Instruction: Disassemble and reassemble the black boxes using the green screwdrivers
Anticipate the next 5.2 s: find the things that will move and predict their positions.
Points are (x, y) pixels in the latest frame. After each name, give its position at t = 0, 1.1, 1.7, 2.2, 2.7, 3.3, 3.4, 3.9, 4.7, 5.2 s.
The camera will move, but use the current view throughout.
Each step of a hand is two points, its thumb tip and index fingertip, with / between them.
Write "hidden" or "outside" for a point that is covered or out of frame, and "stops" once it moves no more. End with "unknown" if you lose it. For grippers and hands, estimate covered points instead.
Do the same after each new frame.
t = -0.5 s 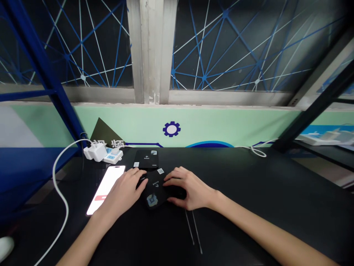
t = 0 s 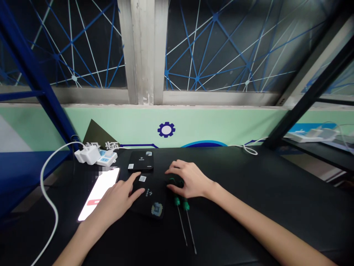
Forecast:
black set-top box: (150, 197) (158, 191) (165, 183) (162, 184) (166, 172) (166, 170) (166, 168) (166, 161) stops
short green-handled screwdriver: (178, 202) (178, 202) (178, 202) (178, 202) (178, 202) (178, 202) (178, 202) (178, 202) (178, 202) (184, 199)
left hand: (142, 186)/(139, 174) (154, 187)/(141, 183) (160, 179)/(148, 183) (138, 174)/(148, 161) (141, 178)/(149, 165) (142, 178)/(149, 165) stops
right hand: (168, 188)/(166, 177) (180, 183)/(185, 179) (182, 180)/(186, 176) (168, 200)/(166, 184) (173, 183)/(167, 179) (169, 185)/(171, 182) (169, 185)/(170, 180) (168, 186)/(169, 168) (180, 174)/(185, 171) (180, 184)/(182, 178)

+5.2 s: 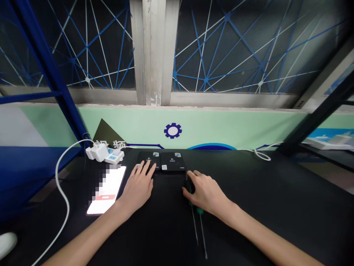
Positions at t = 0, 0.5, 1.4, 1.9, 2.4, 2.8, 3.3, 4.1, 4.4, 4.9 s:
black set-top box: (148, 161) (149, 161) (149, 169) (149, 173) (149, 181) (154, 192) (157, 193) (163, 192) (166, 189) (168, 183)
short green-handled screwdriver: (191, 201) (186, 197) (189, 193) stops
long green-handled screwdriver: (200, 211) (199, 207) (200, 199) stops
left hand: (151, 177)/(156, 164) (151, 178)/(157, 164) (154, 176)/(156, 168) (153, 175)/(155, 165) (151, 174)/(148, 167) (156, 187)/(153, 174) (157, 195)/(151, 177) (156, 197)/(154, 175) (159, 183)/(158, 171) (155, 164)/(152, 174)
right hand: (185, 186)/(188, 180) (179, 183)/(179, 176) (183, 179)/(184, 174) (183, 179)/(185, 173) (183, 179)/(185, 173) (181, 176)/(185, 173) (183, 177)/(186, 173) (183, 175)/(181, 171) (180, 181)/(177, 169) (184, 183)/(180, 172)

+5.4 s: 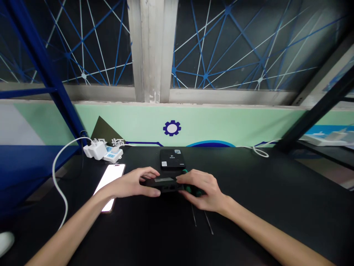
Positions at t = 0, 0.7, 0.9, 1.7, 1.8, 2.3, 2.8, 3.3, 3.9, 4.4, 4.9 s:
black set-top box: (165, 184) (164, 189) (164, 189) (164, 189) (164, 189) (166, 192) stops
short green-handled screwdriver: (189, 190) (189, 190) (189, 190) (188, 174) (188, 170) (188, 163) (184, 164) (182, 164) stops
left hand: (159, 193)/(161, 178) (154, 209)/(163, 173) (159, 193)/(159, 171) (158, 180)/(156, 174) (158, 181)/(156, 174) (161, 183)/(158, 175) stops
right hand: (183, 190)/(177, 183) (185, 185)/(183, 170) (188, 198)/(182, 170) (186, 178)/(185, 153) (187, 173)/(188, 151) (188, 165)/(198, 145) (182, 168)/(182, 160) (178, 171)/(183, 172) (177, 171)/(180, 175) (177, 172)/(182, 177) (179, 171)/(179, 176)

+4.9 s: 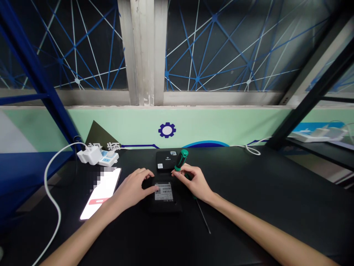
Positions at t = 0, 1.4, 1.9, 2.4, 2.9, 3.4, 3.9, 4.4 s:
right hand: (174, 172)/(174, 178) (170, 176)/(175, 176) (169, 177)/(175, 177) (172, 177)/(175, 178) (169, 175)/(176, 176) (168, 179)/(178, 178) stops

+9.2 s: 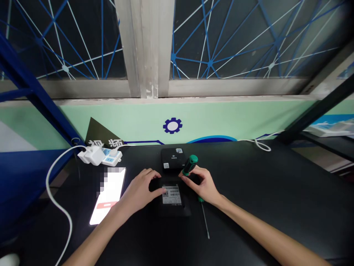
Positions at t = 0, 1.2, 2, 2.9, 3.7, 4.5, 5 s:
short green-handled screwdriver: (186, 171) (185, 173) (184, 171) (185, 173) (191, 169) (196, 170) (197, 174)
right hand: (182, 176)/(183, 180) (181, 178)/(180, 181) (181, 176)/(180, 180) (181, 178)/(181, 179) (186, 175)/(187, 180) (188, 171)/(187, 173) (191, 171)/(187, 177)

